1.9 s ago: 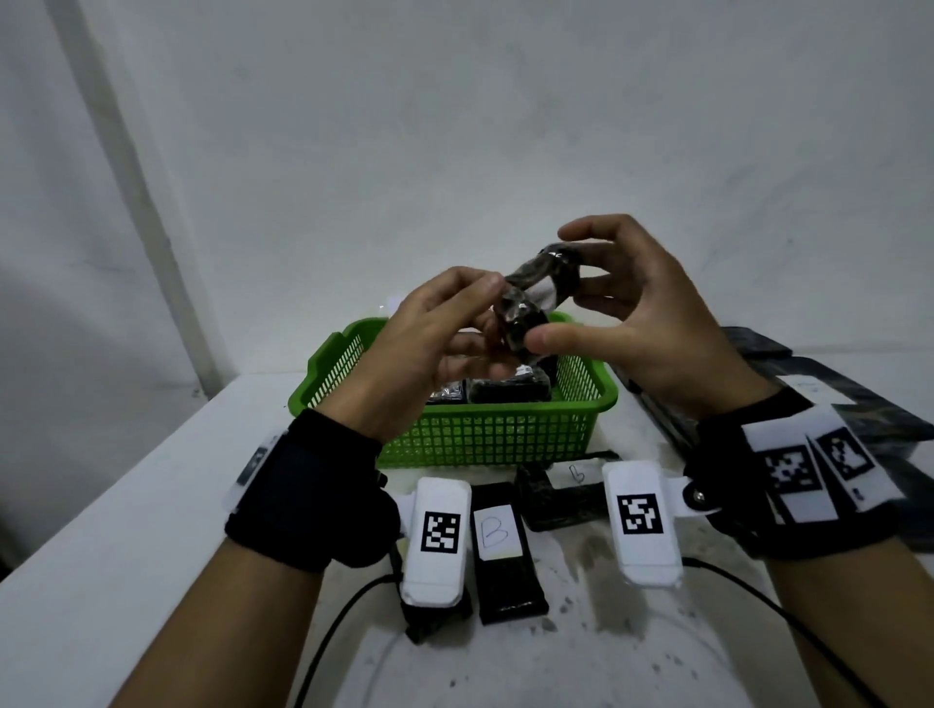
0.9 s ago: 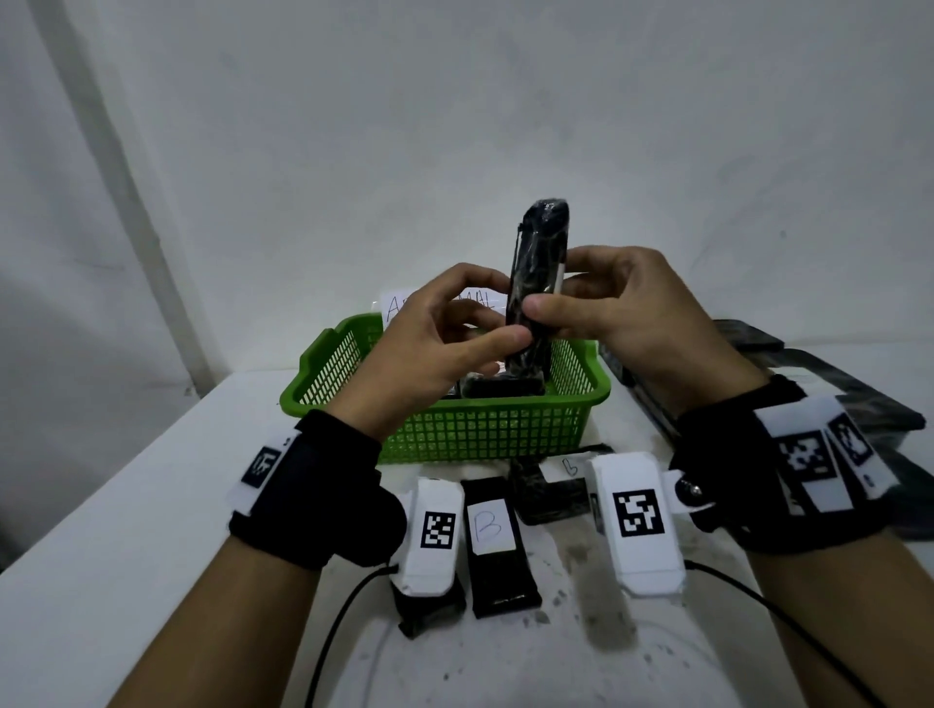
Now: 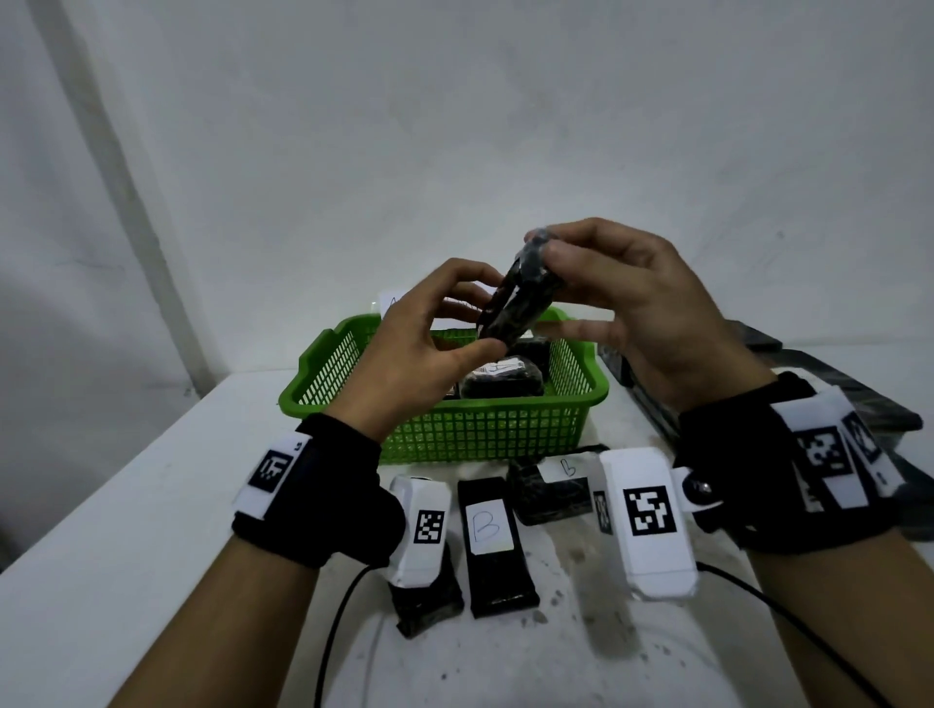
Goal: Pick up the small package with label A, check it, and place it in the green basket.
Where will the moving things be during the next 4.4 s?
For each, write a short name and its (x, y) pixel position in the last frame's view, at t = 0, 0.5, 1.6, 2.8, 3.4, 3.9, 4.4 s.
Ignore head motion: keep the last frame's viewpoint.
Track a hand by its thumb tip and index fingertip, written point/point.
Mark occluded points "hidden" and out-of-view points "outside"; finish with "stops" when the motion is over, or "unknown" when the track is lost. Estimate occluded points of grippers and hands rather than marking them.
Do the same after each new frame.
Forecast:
small black package with white A label: (518, 289) (500, 302) (529, 279) (501, 282) (530, 290) (515, 287) (470, 309)
left hand: (505, 346)/(502, 283) (462, 265)/(498, 288) (523, 340)/(510, 294) (489, 293)/(497, 265) (512, 339)/(512, 286) (500, 332)/(502, 269) (451, 306)/(482, 296)
right hand: (545, 253)/(533, 251) (503, 312)/(509, 266) (515, 259)/(525, 239) (492, 361)/(519, 207) (515, 296)/(531, 261) (543, 253)/(548, 259) (518, 290)/(517, 229)

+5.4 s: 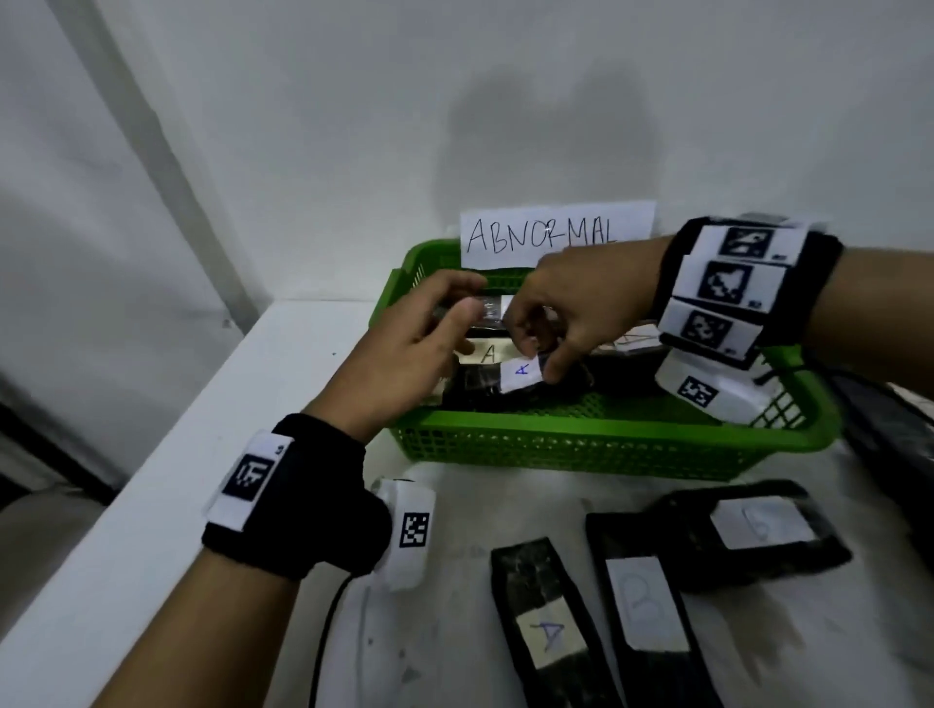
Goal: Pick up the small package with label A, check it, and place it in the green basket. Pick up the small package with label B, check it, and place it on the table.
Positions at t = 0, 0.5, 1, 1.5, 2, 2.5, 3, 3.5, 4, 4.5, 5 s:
small black package with white A label: (514, 378) (524, 388) (545, 408) (571, 434) hidden hidden hidden hidden hidden hidden hidden
small thick black package with B label: (752, 533) (752, 533) (752, 533) (763, 544) (921, 454) (719, 328) (693, 343) (745, 331) (727, 326) (745, 346) (723, 317)
left hand: (472, 296)/(490, 281) (495, 317)/(510, 314) (730, 346)/(726, 354) (784, 592)/(706, 541) outside/(896, 410) (721, 342)/(692, 322) (681, 344)/(666, 345) (777, 376)/(732, 336) (717, 331)/(715, 335) (729, 377)/(720, 341) (716, 393)/(716, 275)
right hand: (544, 382)/(538, 354) (544, 399)/(545, 377) (722, 261)/(709, 254) (822, 581)/(874, 582) outside (774, 373)/(754, 313) (765, 370)/(736, 320) (826, 350)/(816, 316) (820, 367)/(796, 324) (843, 381)/(895, 393) (867, 346)/(840, 288)

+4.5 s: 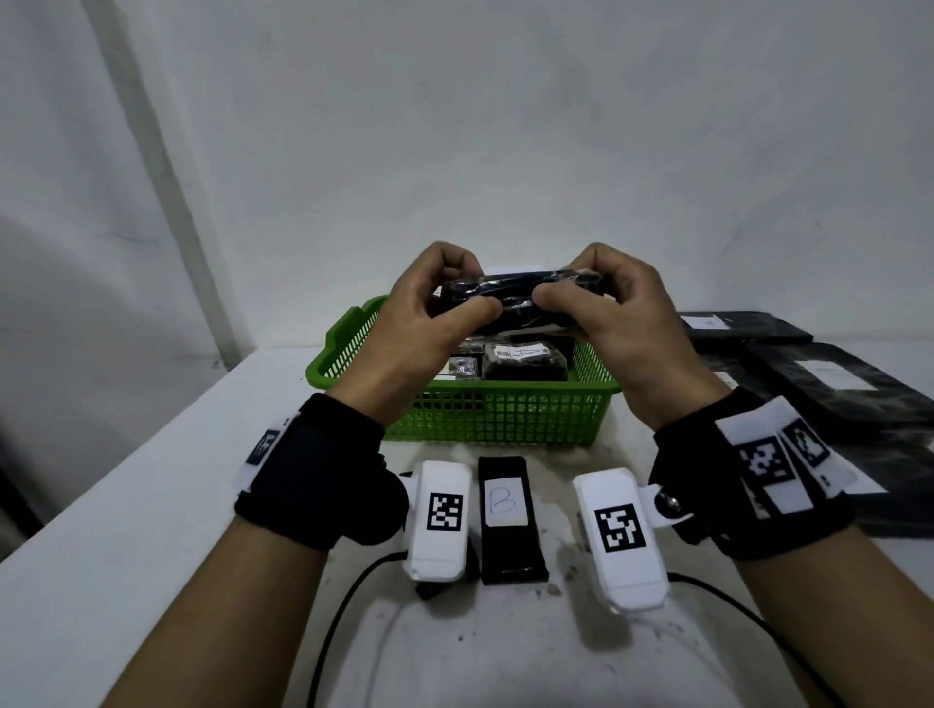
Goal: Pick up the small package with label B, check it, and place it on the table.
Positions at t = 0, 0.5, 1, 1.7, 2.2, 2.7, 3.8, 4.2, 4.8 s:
small thick black package with B label: (518, 298) (512, 288) (520, 289) (526, 286) (531, 288) (522, 303) (539, 283) (559, 292) (545, 286)
left hand: (494, 301)/(482, 280) (481, 304)/(484, 254) (496, 273)/(489, 254) (487, 277)/(496, 257) (495, 272)/(498, 250) (484, 275)/(486, 266) (521, 303)/(526, 265) (539, 328)/(532, 284) (522, 349)/(523, 257)
right hand: (526, 286)/(557, 295) (546, 276)/(551, 261) (541, 293)/(549, 251) (534, 289)/(539, 276) (541, 286)/(551, 226) (532, 304)/(556, 259) (533, 301)/(565, 207) (550, 292)/(579, 227) (575, 251)/(537, 261)

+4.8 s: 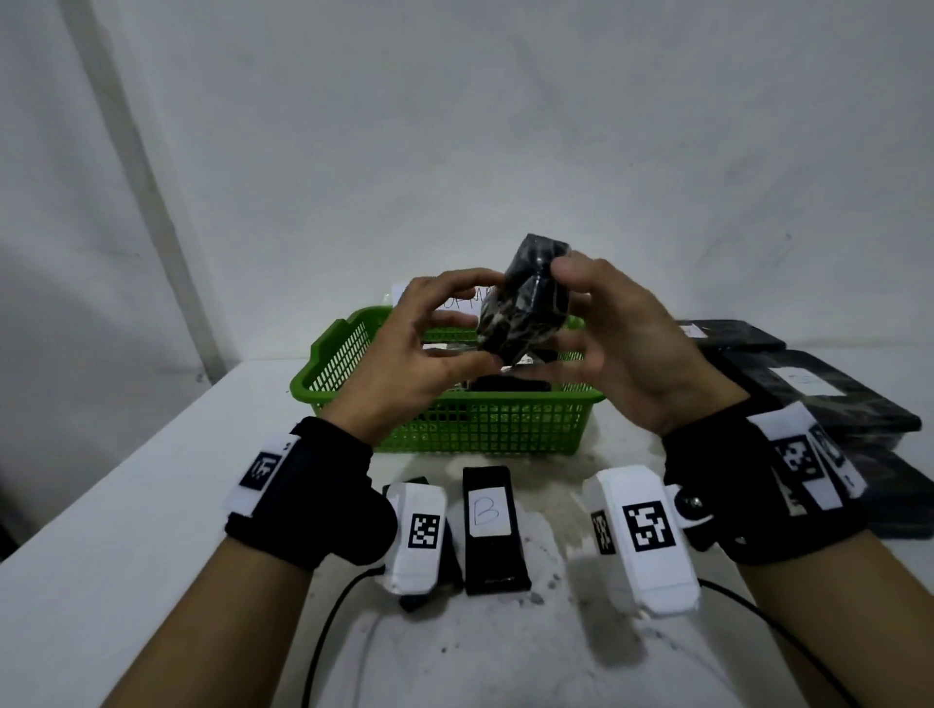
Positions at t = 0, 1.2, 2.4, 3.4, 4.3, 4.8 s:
small thick black package with B label: (524, 299) (523, 307) (536, 296) (797, 312) outside outside
left hand: (501, 361)/(501, 272) (510, 352)/(501, 284) (476, 304)/(491, 286) (742, 354)/(749, 293) (848, 508)/(861, 467) (768, 386)/(767, 385)
right hand: (549, 268)/(514, 277) (510, 317)/(529, 246) (520, 295)/(558, 252) (772, 326)/(777, 301) (924, 471)/outside (814, 344)/(842, 363)

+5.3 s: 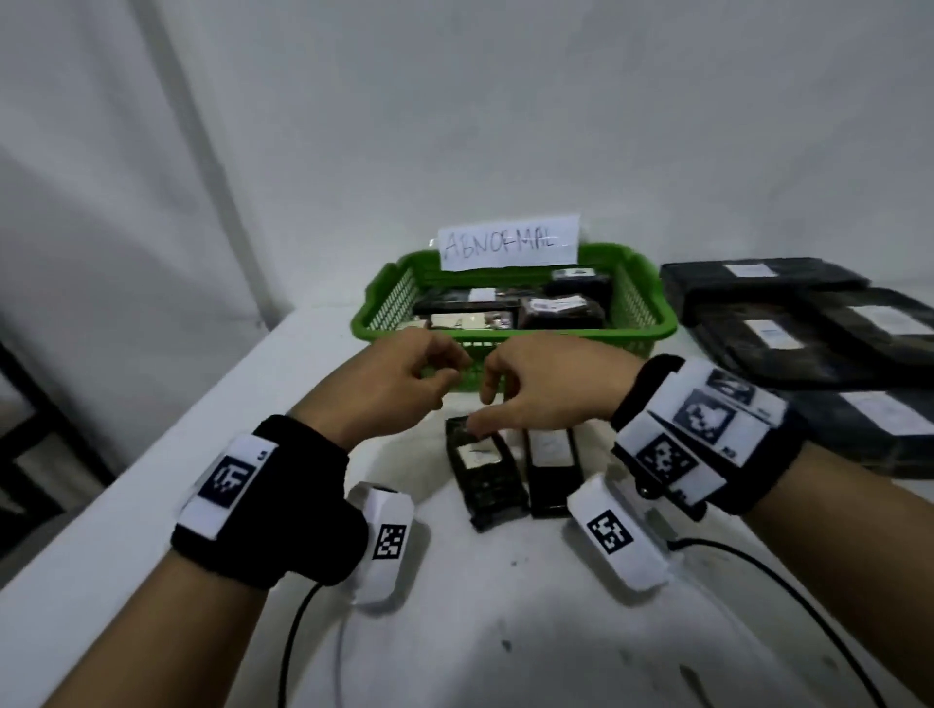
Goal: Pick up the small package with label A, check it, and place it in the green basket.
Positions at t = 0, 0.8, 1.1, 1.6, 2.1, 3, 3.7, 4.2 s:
small black package with yellowish A label: (485, 467) (562, 226) (602, 193) (579, 202) (588, 213) (584, 201) (584, 230) (582, 221)
left hand: (460, 370)/(472, 369) (521, 212)/(534, 204) (573, 200)/(572, 189) (545, 182)/(545, 194) (561, 220)/(553, 179) (563, 209)/(547, 172) (555, 226)/(560, 211) (540, 227)/(545, 203)
right hand: (458, 426)/(488, 405) (549, 220)/(557, 193) (599, 201)/(610, 167) (574, 211)/(591, 181) (591, 215)/(596, 192) (588, 206)/(609, 171) (595, 220)/(598, 213) (596, 220)/(600, 200)

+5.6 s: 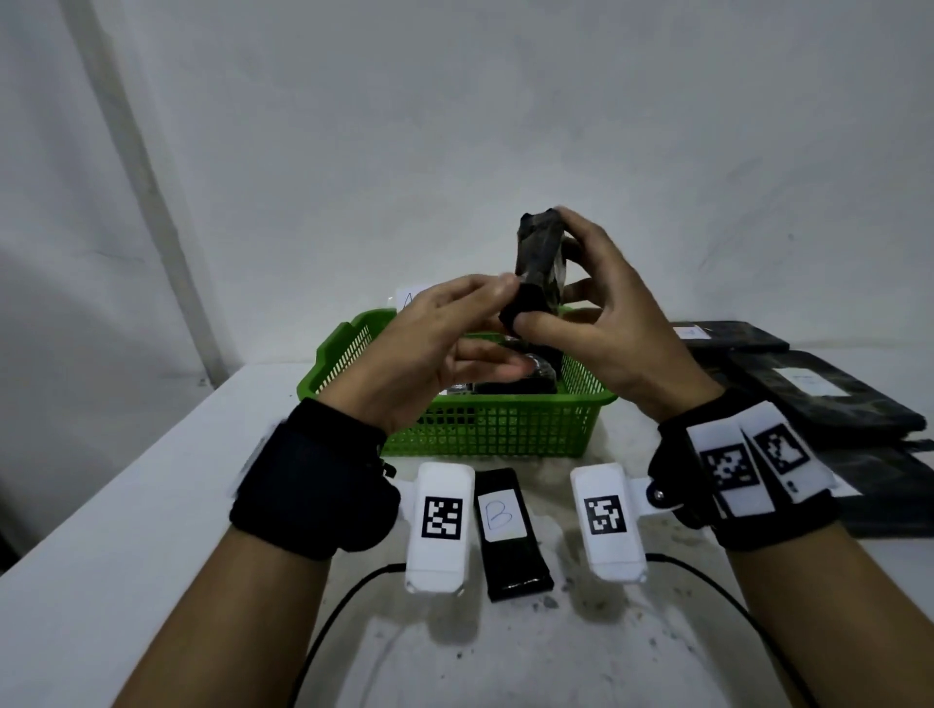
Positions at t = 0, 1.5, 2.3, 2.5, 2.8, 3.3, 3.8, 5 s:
small black package with yellowish A label: (537, 272) (527, 298) (523, 316) (533, 314) (520, 310) (525, 318) (516, 289) (509, 387)
left hand: (512, 278)/(535, 297) (484, 309)/(482, 296) (489, 296)/(493, 264) (478, 268)/(494, 253) (486, 285)/(500, 278) (497, 330)/(499, 308) (444, 287)/(455, 268) (449, 356)/(448, 366)
right hand: (515, 316)/(551, 208) (542, 295)/(553, 278) (523, 326)/(519, 281) (525, 320)/(517, 280) (519, 335)/(515, 281) (519, 353)/(516, 273) (533, 314)/(546, 277) (528, 388)/(509, 377)

